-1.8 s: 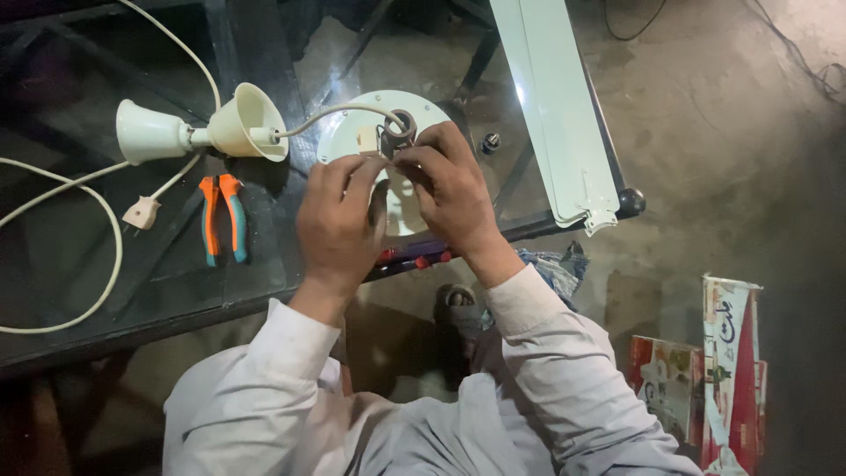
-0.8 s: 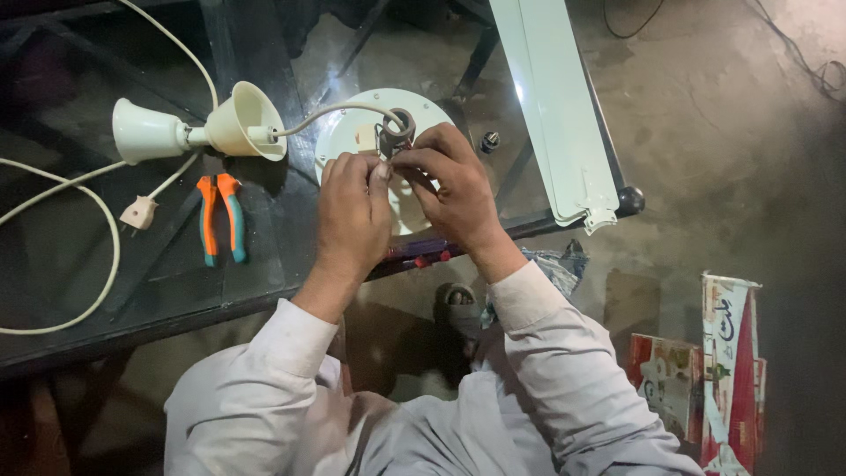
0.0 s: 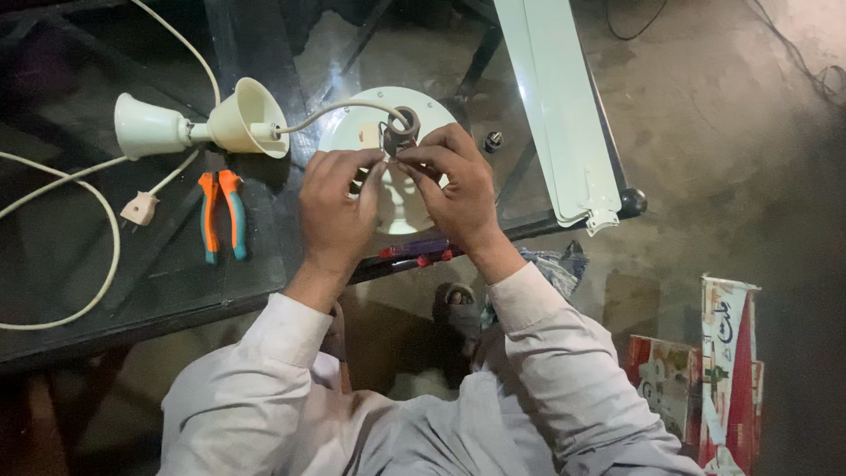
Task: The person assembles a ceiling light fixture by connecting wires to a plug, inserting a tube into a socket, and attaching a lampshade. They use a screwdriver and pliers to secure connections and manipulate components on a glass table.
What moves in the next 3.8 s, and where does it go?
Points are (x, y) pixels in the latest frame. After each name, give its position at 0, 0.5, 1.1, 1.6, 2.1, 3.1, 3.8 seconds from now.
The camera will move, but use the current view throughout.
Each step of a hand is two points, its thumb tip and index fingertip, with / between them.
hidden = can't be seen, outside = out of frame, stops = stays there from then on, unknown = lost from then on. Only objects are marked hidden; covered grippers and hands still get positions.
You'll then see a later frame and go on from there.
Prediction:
left hand: (383, 165)/(378, 155) (386, 189)/(380, 181) (382, 178)/(381, 165) (382, 175)/(377, 164) (379, 174)/(374, 167) (385, 177)/(379, 162) (381, 178)/(386, 160)

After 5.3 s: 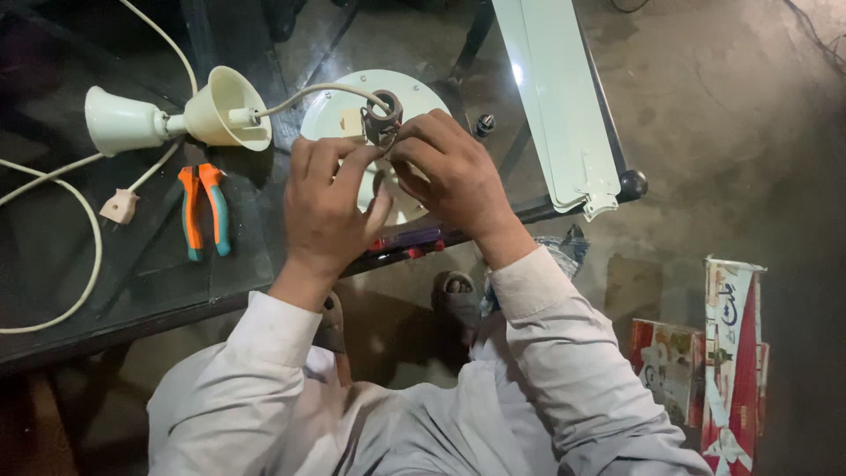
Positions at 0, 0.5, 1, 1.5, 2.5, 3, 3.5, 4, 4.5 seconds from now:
left hand: (380, 183)/(373, 156) (361, 177)/(366, 148) (385, 168)/(372, 153) (373, 169)/(370, 157) (371, 165)/(374, 149) (376, 160)/(385, 164) (380, 161)/(388, 169) (386, 171)/(385, 153) (380, 166)/(379, 150)
right hand: (395, 168)/(398, 156) (400, 167)/(393, 145) (404, 158)/(394, 140) (393, 165)/(384, 147) (390, 166)/(392, 148) (398, 167)/(388, 148) (401, 169)/(396, 148) stops

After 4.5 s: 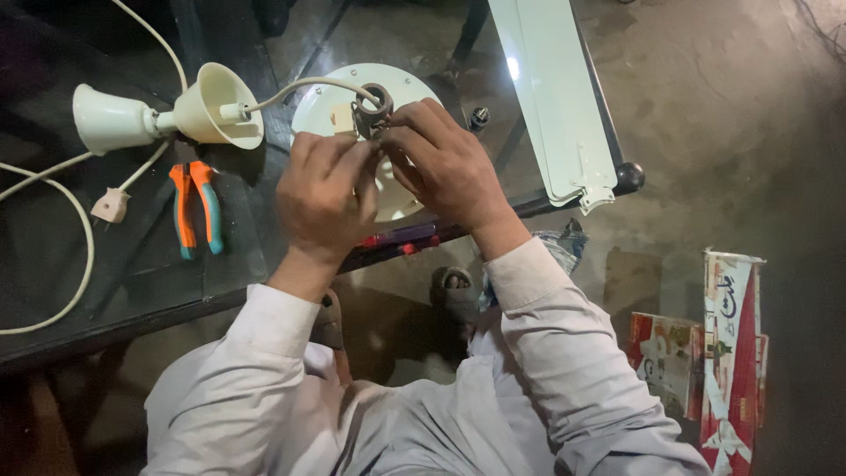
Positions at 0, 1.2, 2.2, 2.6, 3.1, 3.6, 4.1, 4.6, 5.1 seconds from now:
left hand: (370, 160)/(368, 144) (357, 171)/(356, 149) (370, 155)/(370, 147) (379, 152)/(383, 159) (379, 153)/(386, 161) (370, 148)/(379, 167) (358, 162)/(362, 166) (371, 156)/(367, 140) (374, 153)/(374, 146)

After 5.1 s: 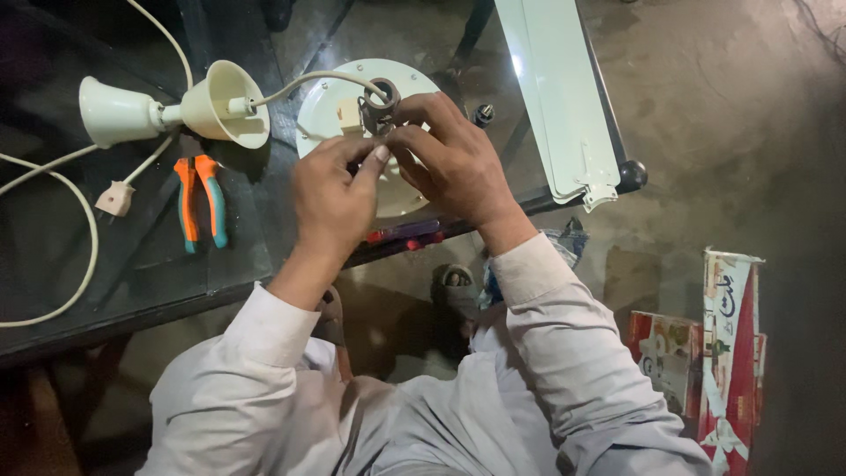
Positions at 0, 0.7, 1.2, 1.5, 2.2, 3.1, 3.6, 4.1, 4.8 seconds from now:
left hand: (380, 151)/(380, 144) (366, 139)/(388, 165) (377, 162)/(371, 142) (376, 160)/(373, 145) (377, 151)/(385, 164) (377, 173)/(368, 140) (378, 161)/(375, 144) (381, 148)/(388, 164) (378, 153)/(384, 161)

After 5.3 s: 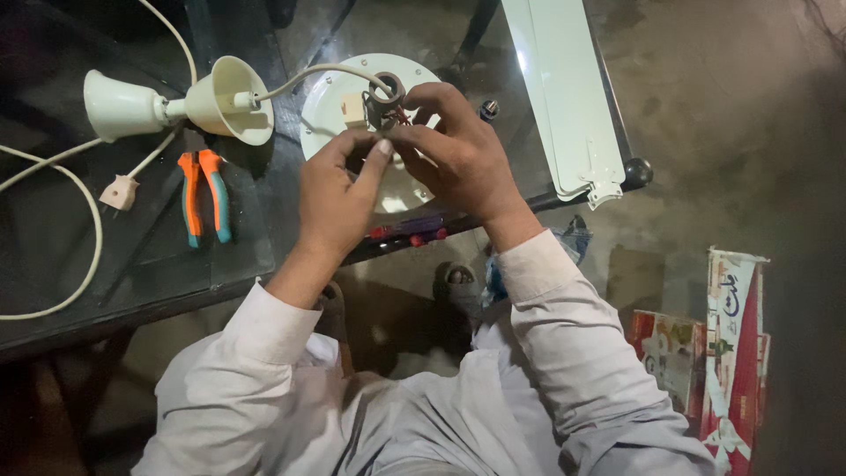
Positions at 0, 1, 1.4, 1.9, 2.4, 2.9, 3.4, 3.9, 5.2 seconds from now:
small cream block capacitor: (354, 108) (354, 108) (354, 108) (354, 108) (356, 86) stops
left hand: (382, 149)/(382, 144) (369, 134)/(367, 133) (365, 132)/(362, 132) (365, 131)/(365, 129) (355, 129)/(333, 84) (361, 132)/(369, 83) (356, 105)/(356, 80) (346, 108)/(348, 76) (353, 112)/(354, 87)
right hand: (395, 149)/(389, 131) (413, 136)/(443, 112) (426, 126)/(442, 104) (432, 144)/(412, 134) (420, 145)/(426, 115) (421, 94)/(415, 61) (417, 87)/(408, 61) (419, 106)/(406, 79) (417, 131)/(412, 121)

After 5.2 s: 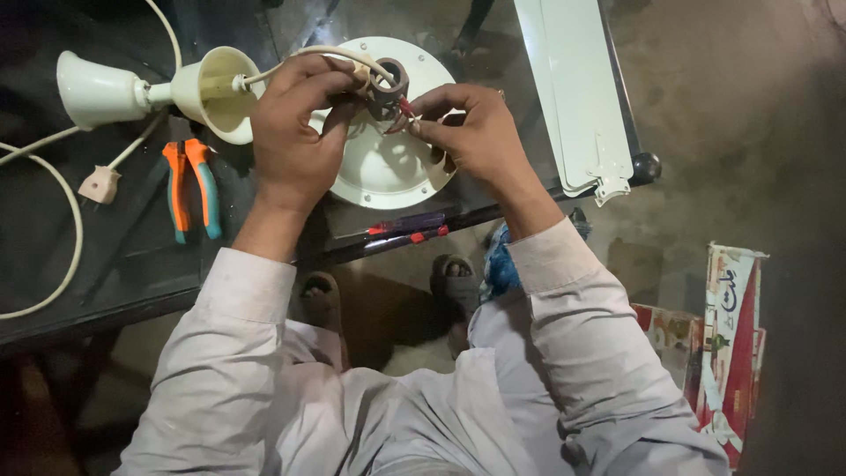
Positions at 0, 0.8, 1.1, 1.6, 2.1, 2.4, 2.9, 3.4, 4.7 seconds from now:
thin red and black motor wires: (404, 112) (403, 108) (401, 107) (398, 108) (404, 97) (406, 97) (403, 93) stops
left hand: (352, 104)/(353, 78) (339, 111)/(363, 73) (339, 114)/(361, 67) (353, 116)/(361, 72) (350, 112)/(357, 69) (348, 107)/(351, 71) (352, 89)/(360, 41) (354, 73)/(364, 48) (356, 73)/(351, 69)
right hand: (417, 125)/(412, 114) (406, 121)/(407, 114) (417, 111)/(417, 96) (396, 123)/(397, 109) (393, 134)/(396, 116) (389, 126)/(394, 109) (389, 123)/(394, 111) (390, 120)/(392, 106) (390, 115)/(396, 110)

